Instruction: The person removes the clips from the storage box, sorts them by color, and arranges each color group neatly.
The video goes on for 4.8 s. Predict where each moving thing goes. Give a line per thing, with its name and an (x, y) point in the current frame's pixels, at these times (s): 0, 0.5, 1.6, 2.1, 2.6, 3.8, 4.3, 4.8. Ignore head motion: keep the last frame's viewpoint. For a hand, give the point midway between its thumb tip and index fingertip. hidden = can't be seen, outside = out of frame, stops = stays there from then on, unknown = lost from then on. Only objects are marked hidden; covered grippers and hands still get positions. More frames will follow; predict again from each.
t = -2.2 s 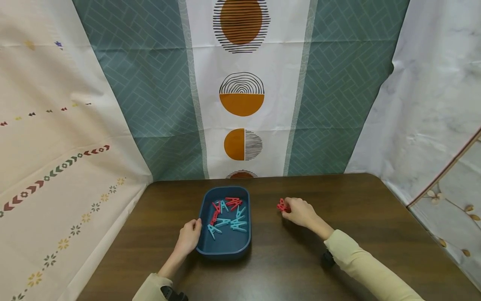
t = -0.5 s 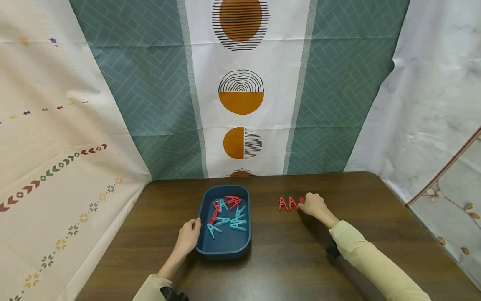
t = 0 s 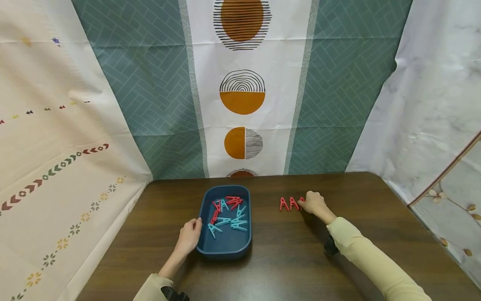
right hand: (300, 205) (300, 205) (299, 195) (282, 191) (267, 194) (241, 201) (234, 202) (225, 210)

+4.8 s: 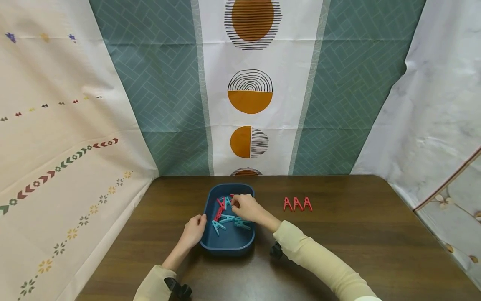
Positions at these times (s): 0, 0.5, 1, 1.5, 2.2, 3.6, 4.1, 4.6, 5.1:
red clothespin: (219, 215) (219, 215) (218, 217) (222, 213) (225, 213) (234, 197) (242, 196) (250, 194) (261, 192)
right hand: (230, 207) (219, 218) (215, 221) (222, 218) (226, 219) (235, 201) (243, 200) (252, 196) (262, 195)

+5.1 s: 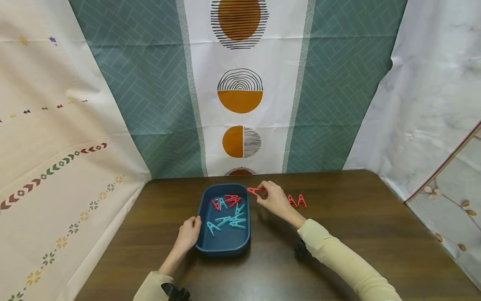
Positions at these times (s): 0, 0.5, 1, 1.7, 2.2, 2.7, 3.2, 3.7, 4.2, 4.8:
red clothespin: (254, 191) (261, 193) (271, 195) (281, 195) (291, 194) (301, 193) (307, 195) (309, 197) stops
right hand: (256, 195) (263, 197) (272, 199) (282, 199) (292, 197) (301, 201) (307, 204) (309, 204) (310, 205) (316, 204)

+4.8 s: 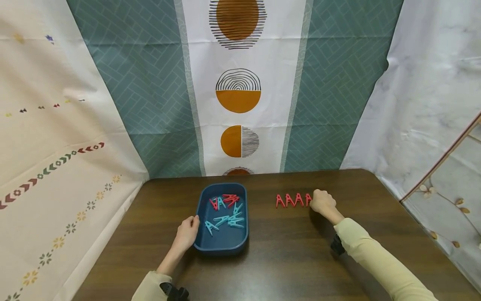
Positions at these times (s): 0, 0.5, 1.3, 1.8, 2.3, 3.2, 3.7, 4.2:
right hand: (314, 204) (305, 203) (305, 198) (291, 193) (274, 197) (259, 197) (252, 193) (240, 194)

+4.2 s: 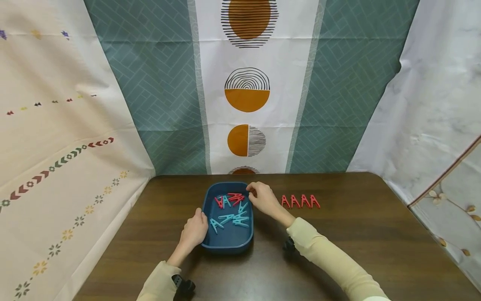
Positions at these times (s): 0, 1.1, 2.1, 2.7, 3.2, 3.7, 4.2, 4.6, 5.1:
red clothespin: (238, 200) hidden (230, 206) (228, 200) (232, 196) (246, 193) (268, 189) (285, 192) (302, 193)
left hand: (201, 215) (201, 215) (201, 216) (201, 216) (200, 218) (200, 222) (199, 228) stops
right hand: (246, 193) (232, 203) (228, 211) (227, 208) (230, 201) (245, 198) (267, 194) (285, 195) (303, 195)

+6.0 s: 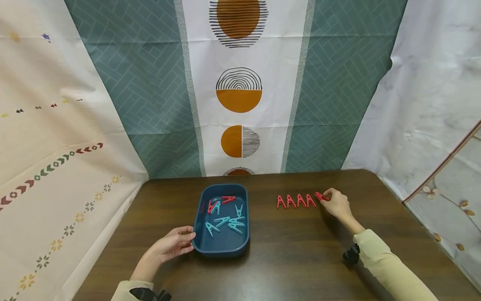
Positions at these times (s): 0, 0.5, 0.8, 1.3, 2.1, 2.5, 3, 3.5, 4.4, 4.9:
right hand: (321, 199) (322, 201) (322, 202) (317, 195) (276, 190) (256, 191) (231, 197) (220, 199) (219, 212) (221, 215)

